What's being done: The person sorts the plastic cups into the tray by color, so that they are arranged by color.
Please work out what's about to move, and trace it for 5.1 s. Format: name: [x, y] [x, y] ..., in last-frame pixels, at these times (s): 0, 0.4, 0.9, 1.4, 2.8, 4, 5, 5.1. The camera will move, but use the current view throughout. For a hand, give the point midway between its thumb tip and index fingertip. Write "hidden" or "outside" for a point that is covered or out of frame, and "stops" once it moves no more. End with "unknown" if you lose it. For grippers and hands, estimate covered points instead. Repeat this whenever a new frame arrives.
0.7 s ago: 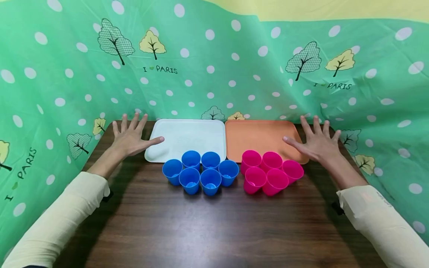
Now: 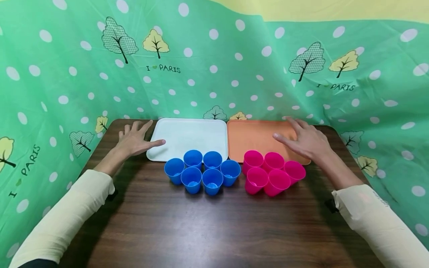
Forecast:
blue plastic cup: [230, 173] [230, 173] [230, 173] [230, 173] [230, 173] [230, 172] [233, 160] [234, 157]
left hand: [163, 130] [162, 133] [162, 135] [163, 139] [166, 138] stops
right hand: [289, 125] [281, 128] [275, 131] [269, 130] [235, 161] [232, 170] [236, 157] [237, 155]

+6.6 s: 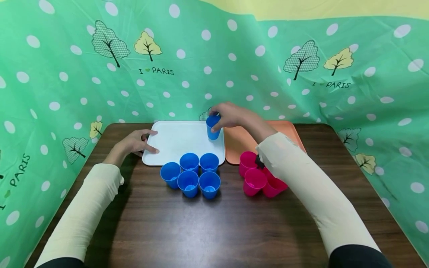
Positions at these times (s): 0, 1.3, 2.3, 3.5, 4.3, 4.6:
blue plastic cup: [213, 127] [205, 123] stops
right hand: [217, 123] [207, 117] [210, 116] [211, 135] [216, 156] [216, 161]

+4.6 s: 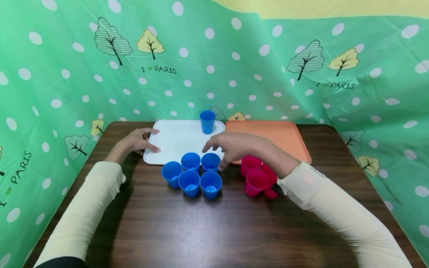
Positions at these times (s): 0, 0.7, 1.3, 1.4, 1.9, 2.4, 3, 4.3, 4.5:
blue plastic cup: [210, 162] [210, 162] [212, 159] [211, 159] [209, 150] [203, 140] [193, 130] [187, 125] [188, 122]
right hand: [218, 161] [216, 165] [217, 160] [217, 159] [213, 147] [207, 136] [196, 126] [191, 121] [191, 120]

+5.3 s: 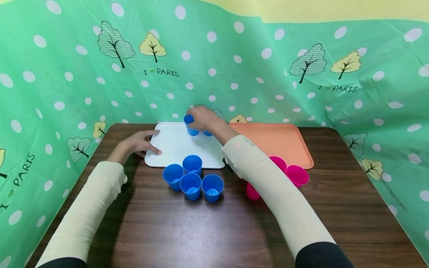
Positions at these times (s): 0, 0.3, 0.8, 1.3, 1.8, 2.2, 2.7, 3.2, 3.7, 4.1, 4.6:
blue plastic cup: [192, 165] [192, 165] [192, 165] [192, 165] [192, 165] [192, 165] [192, 165] [192, 164] [192, 163] [192, 160] [192, 149]
right hand: [194, 120] [194, 120] [196, 119] [199, 122] [200, 132] [200, 145] [199, 162] [197, 168] [197, 166] [196, 160] [196, 147]

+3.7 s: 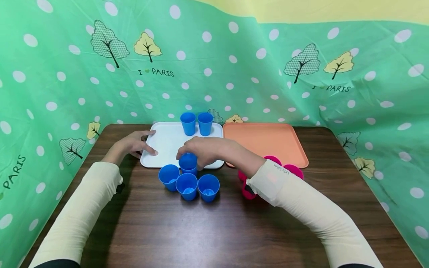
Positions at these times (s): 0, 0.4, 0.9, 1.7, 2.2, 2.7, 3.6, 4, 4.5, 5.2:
blue plastic cup: [188, 163] [188, 160] [187, 149] [186, 137] [186, 136] stops
right hand: [193, 166] [192, 160] [192, 147] [191, 134] [189, 132] [187, 131] [189, 131] [188, 133] [182, 144] [166, 168]

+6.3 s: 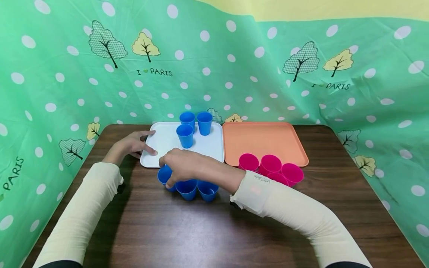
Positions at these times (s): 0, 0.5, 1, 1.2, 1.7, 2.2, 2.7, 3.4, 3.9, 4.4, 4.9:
blue plastic cup: [166, 177] [165, 176] [169, 164] [170, 159] [177, 152] [181, 152] stops
right hand: [169, 177] [168, 175] [170, 162] [172, 157] [179, 150] [182, 149] [184, 148] [185, 150] [190, 162] [197, 171] [204, 183]

